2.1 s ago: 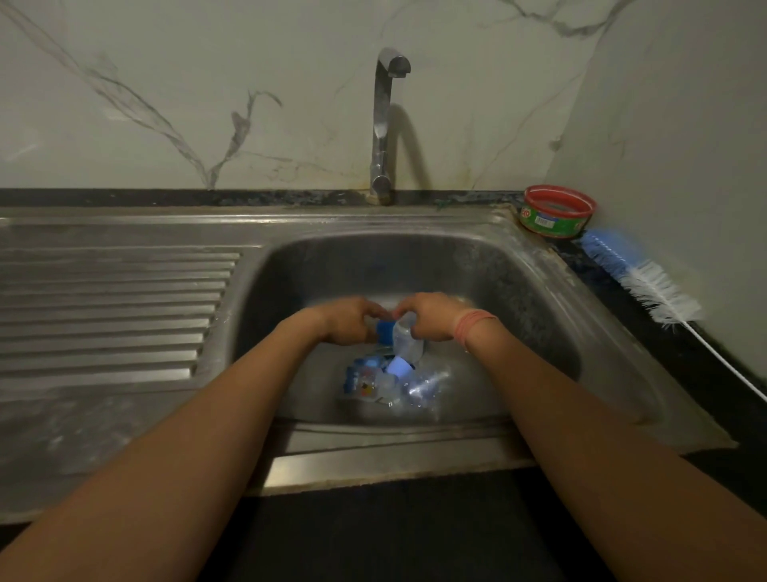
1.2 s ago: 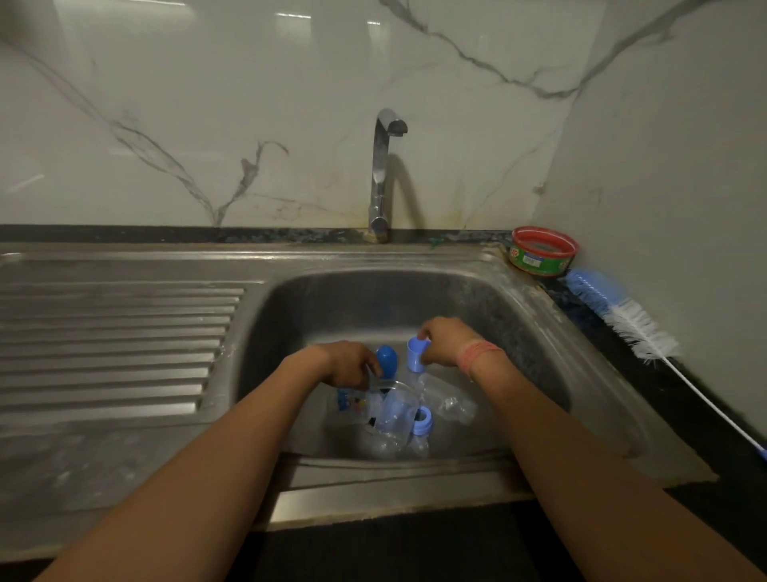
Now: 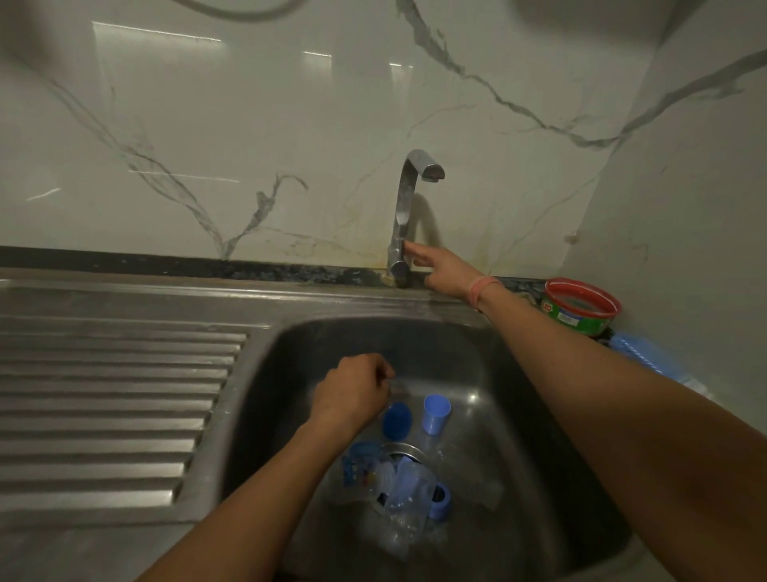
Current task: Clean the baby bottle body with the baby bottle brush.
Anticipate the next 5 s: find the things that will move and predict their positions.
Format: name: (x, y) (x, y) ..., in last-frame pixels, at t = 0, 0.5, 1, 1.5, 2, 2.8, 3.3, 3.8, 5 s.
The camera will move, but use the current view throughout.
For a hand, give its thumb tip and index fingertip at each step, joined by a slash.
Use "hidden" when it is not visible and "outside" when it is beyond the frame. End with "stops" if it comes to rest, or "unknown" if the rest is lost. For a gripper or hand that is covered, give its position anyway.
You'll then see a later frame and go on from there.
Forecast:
small clear baby bottle with cartoon print: (363, 472) (363, 472) (363, 472) (363, 472) (363, 472) (375, 462) (373, 351) (372, 329) (394, 327)
blue and white bottle brush: (674, 376) (674, 376) (674, 376) (674, 376) (666, 386) (498, 345) (413, 331) (413, 321) (421, 324)
left hand: (384, 377)/(393, 370) (383, 385)/(388, 367) (384, 392)/(385, 373) (383, 405)/(387, 387) (365, 455)/(371, 421) (370, 481)/(363, 444) (377, 341)/(382, 345) (366, 319)/(382, 319) (396, 319)/(383, 316)
right hand: (425, 282)/(402, 244) (416, 283)/(376, 250) (431, 331)/(400, 313) (654, 367)/(667, 351) (712, 443)/(736, 416) (554, 380)/(553, 364) (461, 377)/(439, 329) (460, 381)/(426, 313) (454, 369)/(439, 325)

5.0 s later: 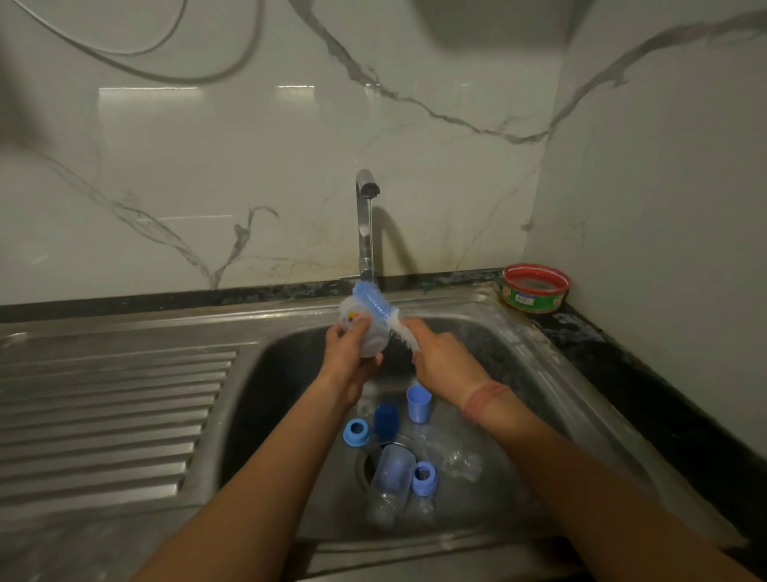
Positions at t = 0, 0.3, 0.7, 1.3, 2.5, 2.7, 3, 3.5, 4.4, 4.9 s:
small clear baby bottle with cartoon print: (364, 326) (374, 326) (361, 324) (369, 327) (381, 331) (360, 328) (382, 329) (366, 321) (375, 319) (372, 318)
blue and white bottle brush: (397, 323) (399, 320) (394, 321) (402, 312) (408, 315) (401, 322) (411, 315) (407, 317) (405, 310) (399, 308)
left hand: (362, 319)/(355, 318) (375, 317)/(370, 319) (364, 313)/(357, 317) (361, 314)/(367, 317) (374, 313)/(378, 319) (358, 314)/(370, 316) (374, 315)/(383, 318) (386, 314)/(356, 309) (386, 313)/(362, 310) (380, 312)/(372, 305)
right hand: (416, 355)/(400, 318) (416, 347)/(400, 311) (404, 335)/(396, 310) (413, 323)/(406, 300) (418, 325)/(408, 297) (412, 334)/(400, 305) (418, 325)/(408, 299) (414, 327)/(404, 298) (415, 323)/(398, 292) (410, 325)/(393, 292)

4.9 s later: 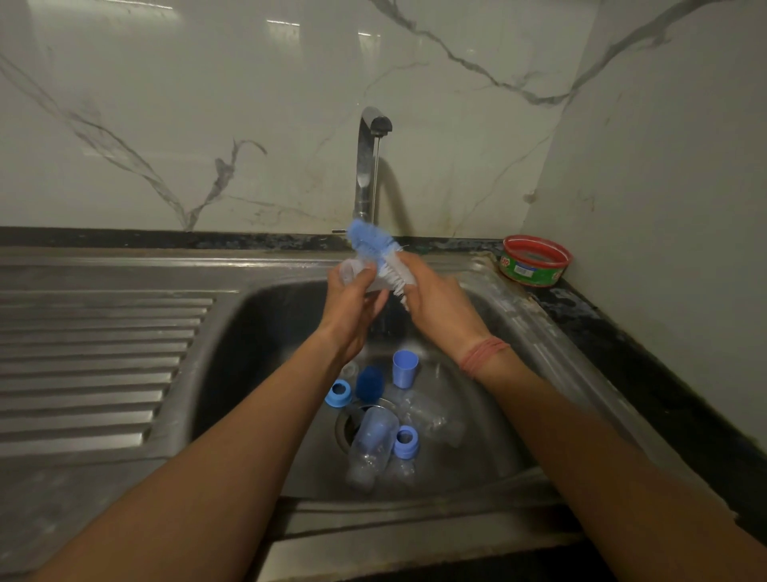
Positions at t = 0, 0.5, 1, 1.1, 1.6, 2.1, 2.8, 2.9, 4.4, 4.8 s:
small clear baby bottle with cartoon print: (367, 275) (369, 285) (381, 285) (386, 284) (374, 285) (366, 283) (363, 286) (356, 289) (382, 277) (369, 274)
blue and white bottle brush: (394, 269) (391, 270) (404, 270) (413, 270) (402, 272) (381, 273) (395, 279) (378, 285) (409, 259) (396, 261)
left hand: (376, 268)/(367, 261) (376, 275)/(374, 270) (375, 266)/(392, 275) (375, 265)/(391, 275) (366, 264)/(381, 274) (354, 260)/(378, 271) (346, 265)/(370, 277) (341, 265)/(366, 275) (361, 257)/(395, 270) (355, 260)/(383, 267)
right hand: (410, 283)/(394, 247) (408, 281)/(395, 248) (420, 282)/(408, 249) (428, 285)/(415, 249) (412, 285)/(401, 254) (393, 289)/(381, 258) (411, 297)/(393, 258) (395, 302)/(377, 262) (426, 274)/(414, 238) (414, 277)/(401, 239)

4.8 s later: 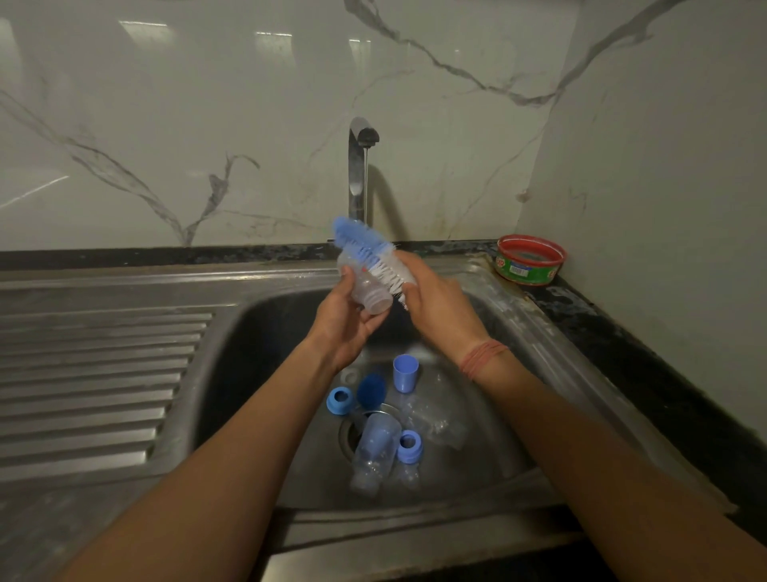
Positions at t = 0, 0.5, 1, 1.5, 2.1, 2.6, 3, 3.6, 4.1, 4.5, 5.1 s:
small clear baby bottle with cartoon print: (364, 282) (365, 286) (367, 281) (358, 285) (375, 279) (364, 272) (385, 275) (382, 276) (383, 277) (393, 281) (378, 280)
blue and white bottle brush: (389, 269) (380, 275) (392, 272) (386, 275) (406, 268) (408, 265) (411, 256) (409, 257) (410, 261) (416, 257) (405, 266)
left hand: (350, 269)/(378, 274) (349, 268)/(378, 271) (356, 273)/(373, 271) (357, 271)/(370, 268) (372, 271)/(379, 265) (365, 268)/(365, 269) (375, 266)/(374, 271) (366, 266)/(365, 273) (362, 265)/(363, 273) (375, 267)/(377, 277) (354, 267)/(363, 275)
right hand: (408, 284)/(394, 247) (405, 285)/(390, 252) (410, 285)/(397, 253) (408, 287)/(394, 256) (420, 279)/(410, 249) (429, 285)/(410, 245) (436, 277)/(415, 235) (426, 284)/(407, 238) (422, 289)/(402, 243) (426, 286)/(410, 241) (418, 293)/(397, 250)

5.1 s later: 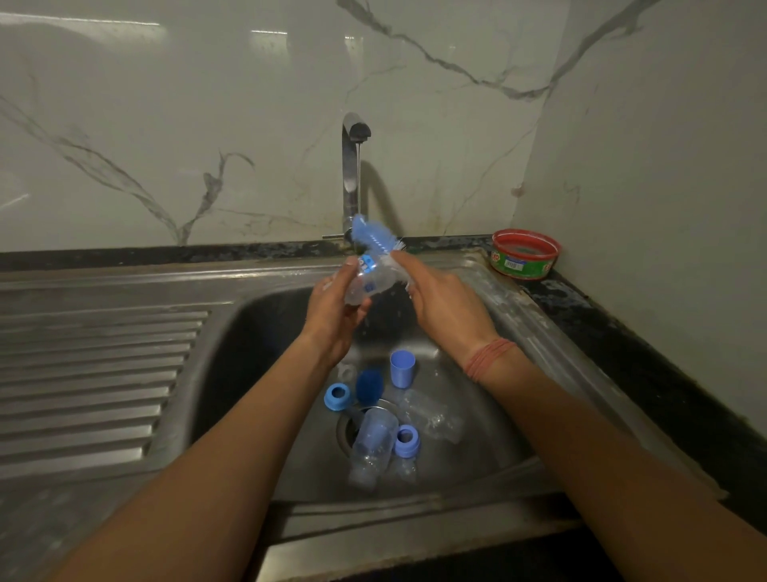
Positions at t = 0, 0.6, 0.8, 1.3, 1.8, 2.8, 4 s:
small clear baby bottle with cartoon print: (373, 276) (340, 273) (359, 283) (370, 284) (342, 276) (350, 271) (379, 276)
blue and white bottle brush: (399, 260) (381, 267) (381, 265) (387, 264) (365, 264) (378, 262) (401, 257)
left hand: (348, 262)/(358, 271) (337, 256)/(322, 264) (359, 264)/(351, 267) (365, 261)/(370, 260) (339, 256)/(356, 259) (376, 272)/(353, 263) (370, 265)/(380, 263)
right hand: (413, 288)/(391, 245) (406, 294)/(376, 250) (407, 295)/(378, 250) (403, 294)/(379, 252) (401, 295)/(368, 250) (404, 292)/(375, 247) (413, 292)/(389, 245)

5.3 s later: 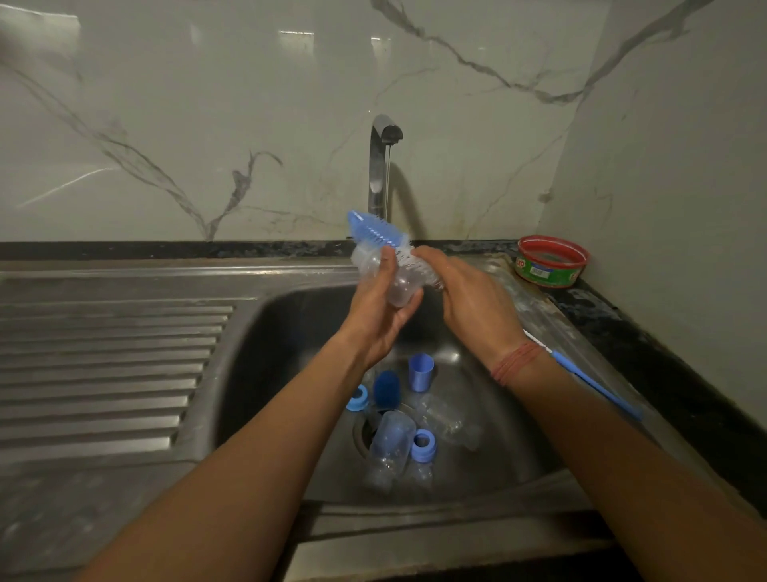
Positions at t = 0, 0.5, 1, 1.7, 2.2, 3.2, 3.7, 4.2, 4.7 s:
small clear baby bottle with cartoon print: (387, 275) (395, 276) (397, 275) (361, 277) (342, 285) (361, 277) (358, 284) (350, 278) (358, 278)
blue and white bottle brush: (411, 260) (418, 260) (420, 262) (411, 270) (444, 279) (427, 291) (422, 292) (416, 288) (424, 296)
left hand: (389, 251)/(402, 259) (388, 260)/(404, 261) (391, 262)/(407, 261) (376, 281)/(349, 262) (350, 307)/(338, 265) (361, 282)/(354, 246) (354, 271)/(354, 261) (331, 257)/(343, 260) (342, 271)/(345, 246)
right hand: (449, 285)/(421, 242) (445, 289)/(419, 246) (442, 288)/(419, 249) (446, 291)/(419, 255) (463, 275)/(456, 265) (443, 293)/(432, 279) (437, 293)/(429, 284) (453, 314)/(427, 275) (445, 286)/(441, 284)

